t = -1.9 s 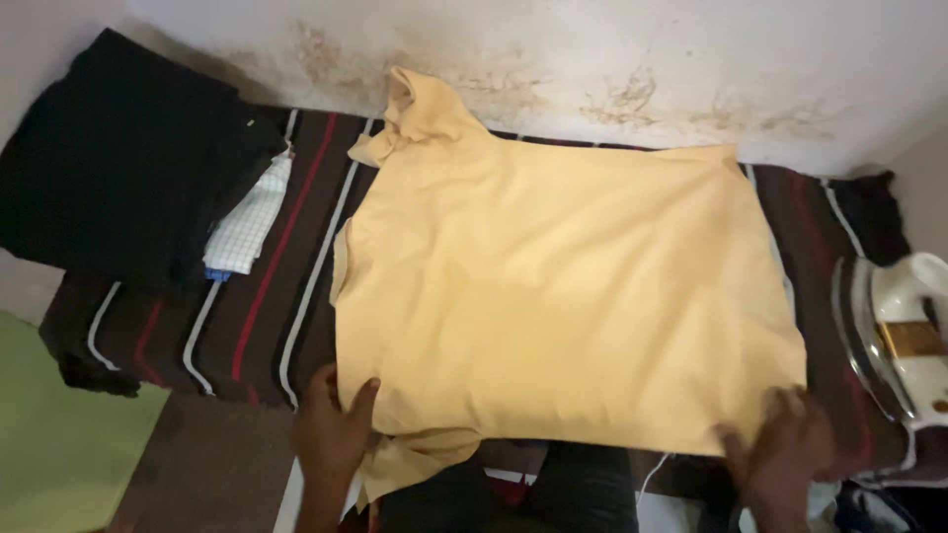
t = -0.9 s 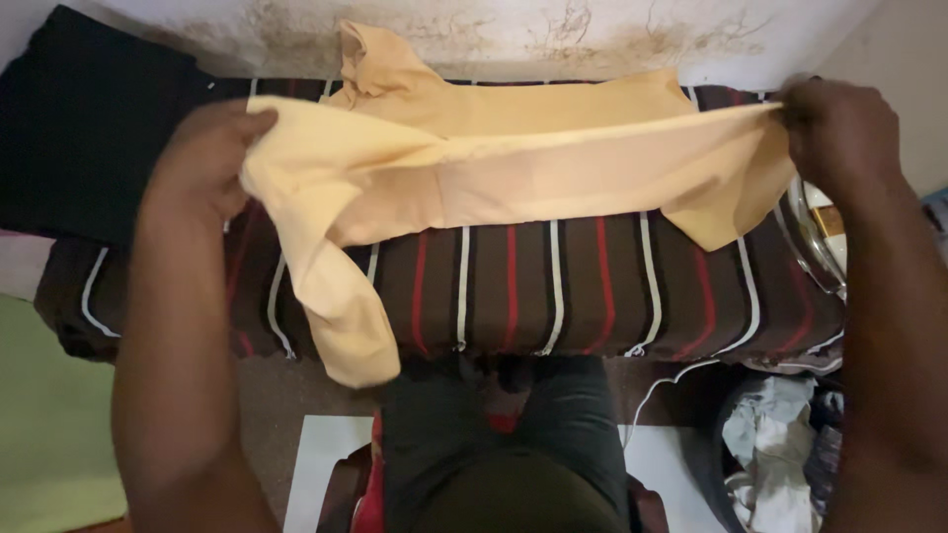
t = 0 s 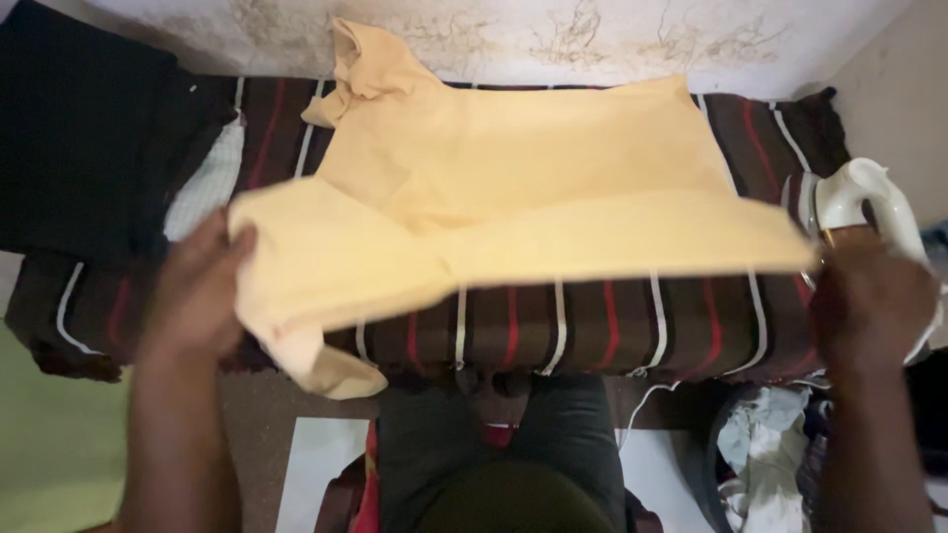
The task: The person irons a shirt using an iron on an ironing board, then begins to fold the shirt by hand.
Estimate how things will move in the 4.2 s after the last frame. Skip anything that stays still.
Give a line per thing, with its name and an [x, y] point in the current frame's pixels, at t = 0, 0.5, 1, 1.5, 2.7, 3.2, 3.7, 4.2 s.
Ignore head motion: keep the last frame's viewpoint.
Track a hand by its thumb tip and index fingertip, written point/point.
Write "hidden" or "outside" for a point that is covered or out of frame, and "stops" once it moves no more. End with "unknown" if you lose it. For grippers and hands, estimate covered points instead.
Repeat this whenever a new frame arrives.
pale yellow shirt: [511, 200] [522, 225] [506, 224] [482, 227] [486, 212] [486, 210] [492, 217] [492, 219]
left hand: [251, 229]/[269, 211] [357, 431]/[354, 410] [520, 312]/[519, 312] [643, 179]/[593, 165] [703, 195]/[689, 195] [697, 244]/[670, 229] [681, 264]/[669, 257] [656, 267]/[644, 260]
right hand: [833, 270]/[831, 265] [758, 369]/[772, 357] [671, 316]/[679, 298] [594, 329]/[597, 303] [772, 195]/[777, 194] [726, 246]/[718, 253] [719, 243]/[717, 245] [715, 232]/[728, 230]

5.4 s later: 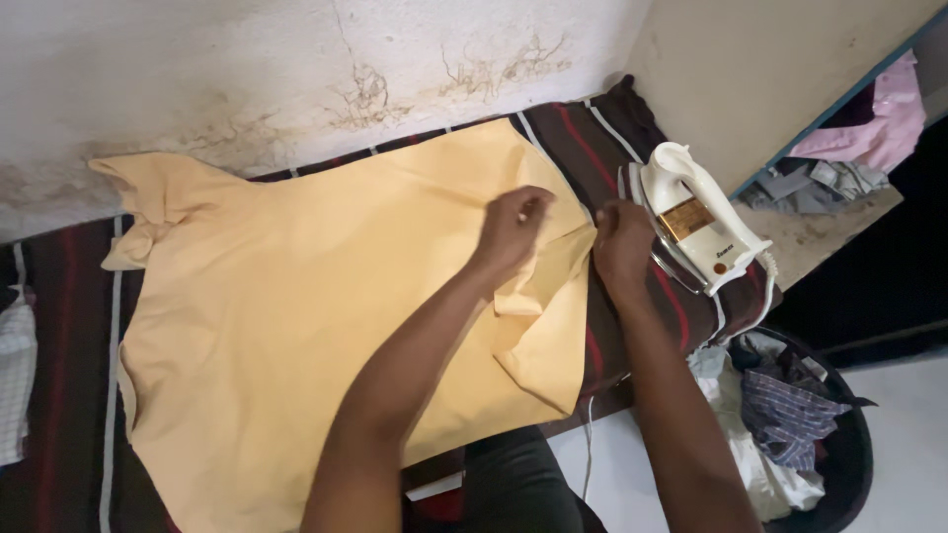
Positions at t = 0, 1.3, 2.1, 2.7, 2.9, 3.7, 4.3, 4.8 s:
pale yellow shirt: [341, 314] [388, 300] [370, 297] [389, 316] [370, 302] [376, 284] [382, 275] [350, 268]
left hand: [548, 208]/[550, 207] [420, 469]/[409, 431] [293, 445]/[274, 434] [218, 376]/[199, 373] [177, 256]/[120, 250] [170, 198]/[148, 183] [161, 203]/[149, 198] [195, 475]/[122, 484]
right hand: [601, 215]/[606, 211] [572, 393]/[565, 363] [524, 142]/[542, 137] [495, 107]/[509, 109] [485, 111]/[506, 113] [476, 119]/[493, 111] [484, 105]/[499, 101] [507, 342]/[500, 286]

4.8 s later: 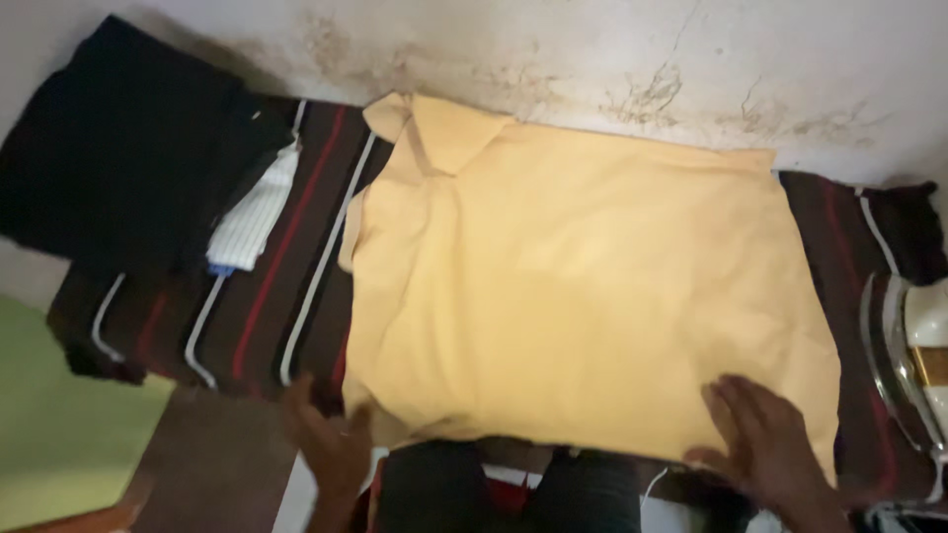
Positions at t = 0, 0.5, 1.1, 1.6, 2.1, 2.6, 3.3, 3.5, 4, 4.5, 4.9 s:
pale yellow shirt: [581, 281] [581, 293] [582, 204] [581, 158] [589, 187] [574, 281] [576, 283] [578, 285] [578, 285] [571, 279] [569, 268]
left hand: [369, 392]/[316, 367] [341, 433]/[357, 420] [332, 60]/[343, 55] outside/[346, 6] [315, 38]/[337, 38] [297, 304]/[316, 302] [333, 389]/[326, 365] [248, 433]/[248, 428] [339, 244]/[325, 234] [418, 147]/[392, 133] [420, 135]/[400, 125]
right hand: [699, 435]/[721, 376] [797, 459]/[785, 417] [904, 160]/[899, 156] [943, 100]/[933, 96] [939, 143]/[932, 134] [867, 410]/[860, 393] [783, 466]/[776, 438] [777, 470]/[771, 441] [788, 368]/[805, 339] [740, 204]/[768, 214] [732, 190]/[751, 198]

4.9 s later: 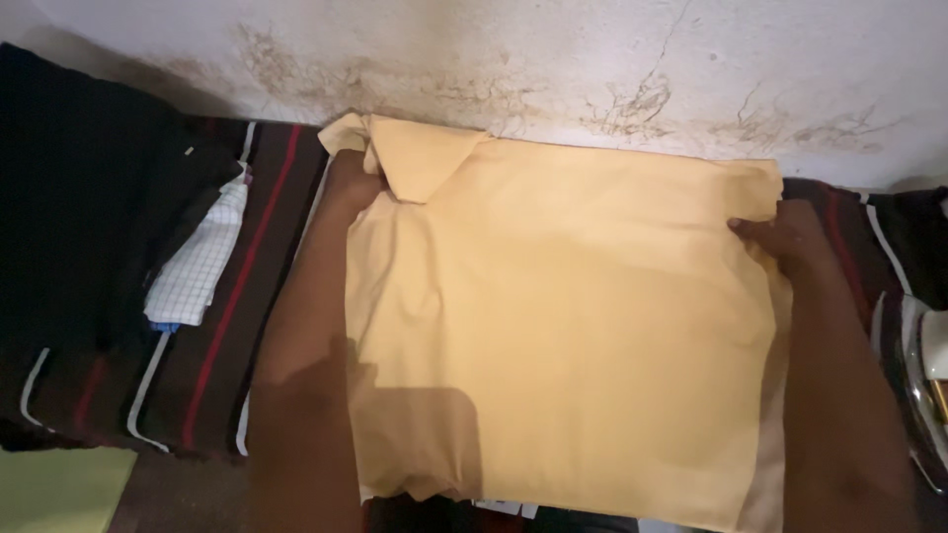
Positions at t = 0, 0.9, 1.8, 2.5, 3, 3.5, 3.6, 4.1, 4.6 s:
pale yellow shirt: [563, 314] [560, 294] [551, 306] [567, 336] [539, 238] [523, 260] [552, 328] [558, 334] [559, 332]
left hand: [398, 175]/[376, 164] [378, 114]/[375, 99] [356, 475]/[303, 461] [256, 432]/[278, 408] [178, 99]/[182, 61] [94, 196]/[80, 109] [161, 363]/[153, 287] outside/[330, 531] [280, 364]/[278, 353]
right hand: [732, 226]/[751, 233] [767, 187]/[788, 178] [734, 468]/[749, 430] [900, 391]/[882, 376] outside outside [930, 410]/[911, 390] [832, 528]/[815, 506] [816, 429]/[812, 403]

